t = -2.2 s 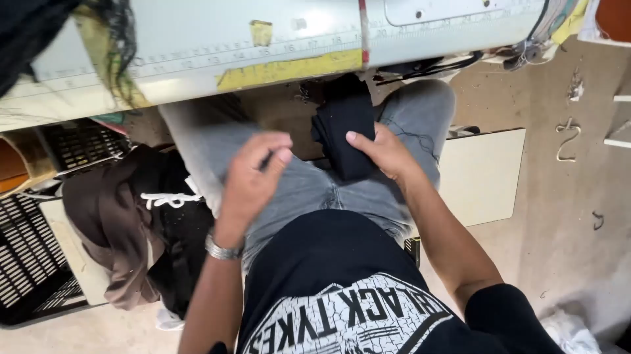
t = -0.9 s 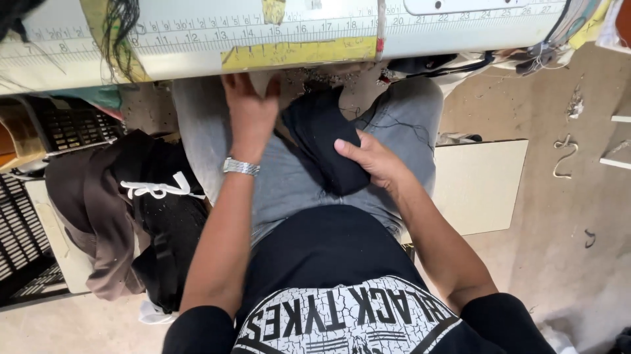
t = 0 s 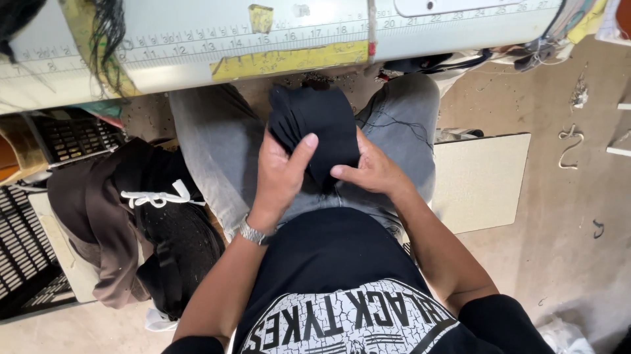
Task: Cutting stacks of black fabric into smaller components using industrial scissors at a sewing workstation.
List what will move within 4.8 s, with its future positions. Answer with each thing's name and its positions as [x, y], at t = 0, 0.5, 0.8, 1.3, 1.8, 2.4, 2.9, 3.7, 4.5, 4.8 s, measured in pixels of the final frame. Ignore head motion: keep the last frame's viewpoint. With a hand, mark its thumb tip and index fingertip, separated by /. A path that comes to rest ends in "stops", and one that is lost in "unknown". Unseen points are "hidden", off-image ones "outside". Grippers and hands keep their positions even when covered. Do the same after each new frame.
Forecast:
stack of black fabric strips: [317, 130] [342, 146] [339, 149] [346, 155] [349, 160] stops
left hand: [310, 140]/[291, 108] [333, 167]/[329, 136] [326, 177]/[309, 117] [325, 166]/[314, 112] [324, 167]/[318, 119] [320, 156]/[315, 116] [331, 172]/[321, 125] [321, 162]/[335, 153] [330, 169]/[334, 155] [325, 168]/[331, 157]
right hand: [329, 173]/[333, 118] [345, 157]/[341, 140] [343, 155]/[337, 143] [352, 155]/[350, 147] [354, 159]/[348, 149] [348, 155]/[346, 143] [344, 155]/[342, 136] [342, 157]/[345, 149] [346, 163]/[347, 151] [345, 161]/[346, 154]

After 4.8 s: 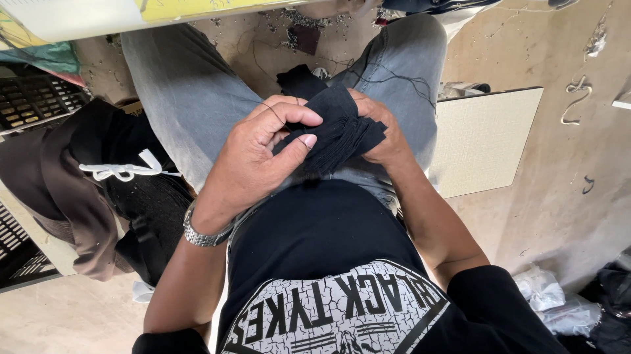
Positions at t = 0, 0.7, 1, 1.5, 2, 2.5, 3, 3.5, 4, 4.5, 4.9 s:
stack of black fabric strips: [338, 130] [335, 127] [335, 128] [335, 124] [351, 133] [342, 130] [341, 129] [339, 126] [335, 114] [328, 112] [326, 110]
left hand: [310, 139]/[318, 125] [318, 144]/[318, 113] [325, 147]/[321, 107] [320, 138]/[320, 104] [331, 147]/[336, 115] [316, 143]/[335, 130] [321, 168]/[328, 129] [325, 155]/[327, 118] [326, 141]/[323, 103] [299, 120]/[321, 108] [293, 119]/[310, 107]
right hand: [336, 127]/[337, 118] [338, 128]/[335, 115] [338, 127]/[335, 114] [334, 128]/[334, 110] [343, 135]/[341, 123] [342, 134]/[339, 122] [340, 131]/[341, 118] [338, 129]/[337, 111] [332, 122]/[332, 98] [324, 117]/[325, 97] [322, 115]/[322, 97]

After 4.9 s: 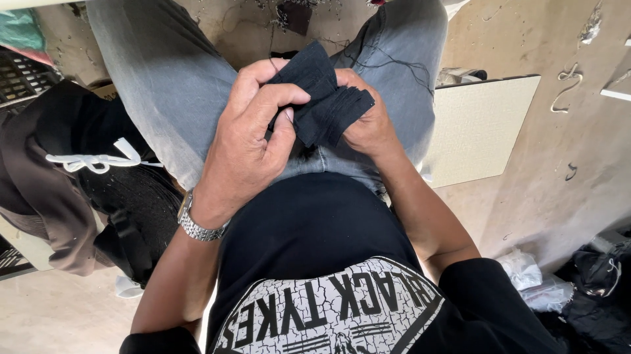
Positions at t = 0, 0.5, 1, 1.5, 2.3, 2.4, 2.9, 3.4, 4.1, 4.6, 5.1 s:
stack of black fabric strips: [321, 98] [323, 96] [322, 91] [318, 88] [307, 83] [307, 82] [308, 76] [317, 84] [319, 76] [322, 80] [315, 96]
left hand: [285, 110]/[304, 96] [314, 123]/[312, 102] [321, 122]/[314, 98] [312, 112]/[310, 93] [313, 140]/[269, 46] [307, 129]/[258, 46] [295, 97]/[270, 49] [305, 112]/[279, 51] [294, 90]/[275, 40] [326, 134]/[284, 61] [295, 133]/[263, 68]
right hand: [316, 103]/[317, 84] [318, 102]/[319, 81] [320, 98]/[316, 80] [316, 99]/[313, 79] [317, 93]/[315, 83] [319, 87]/[316, 82] [333, 88]/[333, 53] [335, 96]/[343, 64] [363, 90]/[366, 95] [355, 84]/[351, 47] [313, 124]/[311, 92]

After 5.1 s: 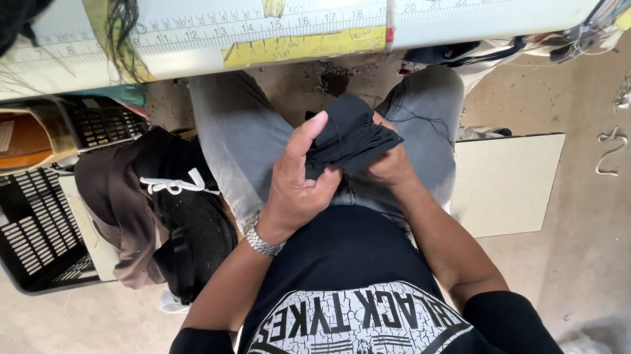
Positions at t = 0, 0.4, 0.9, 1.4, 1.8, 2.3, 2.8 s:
stack of black fabric strips: [347, 138] [339, 143] [339, 140] [352, 131] [354, 126] [363, 129] [356, 122]
left hand: [331, 161]/[313, 113] [319, 123]/[309, 75] [328, 125]/[321, 88] [330, 127]/[337, 94] [323, 146]/[339, 88] [351, 146]/[348, 92] [348, 135]/[342, 85]
right hand: [345, 162]/[345, 138] [341, 157]/[367, 102] [346, 160]/[355, 138] [349, 144]/[362, 120] [347, 133]/[371, 102] [383, 138]/[402, 105] [403, 140]/[393, 132]

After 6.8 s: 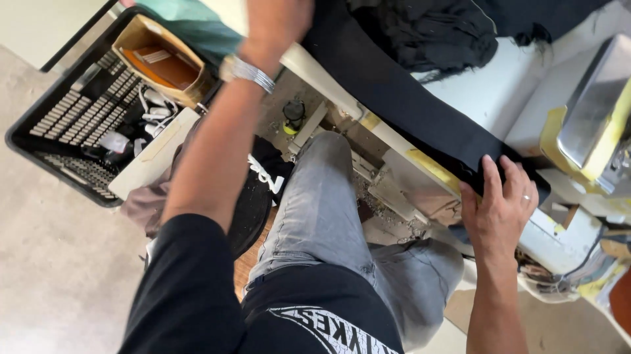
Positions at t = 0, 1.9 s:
stack of black fabric strips: [399, 98] [445, 121]
right hand: [466, 180]/[487, 160] [602, 292]/[594, 298]

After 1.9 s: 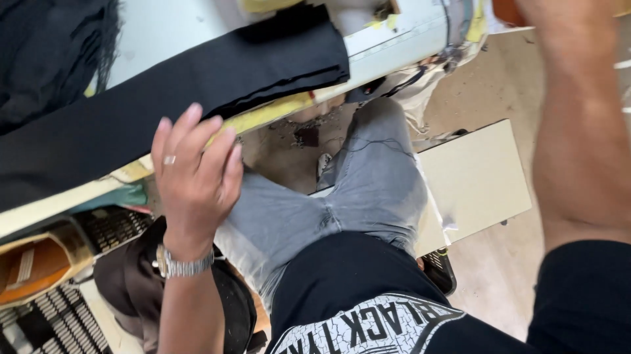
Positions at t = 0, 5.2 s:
right hand: [498, 6]/[499, 16] [290, 227]/[275, 193]

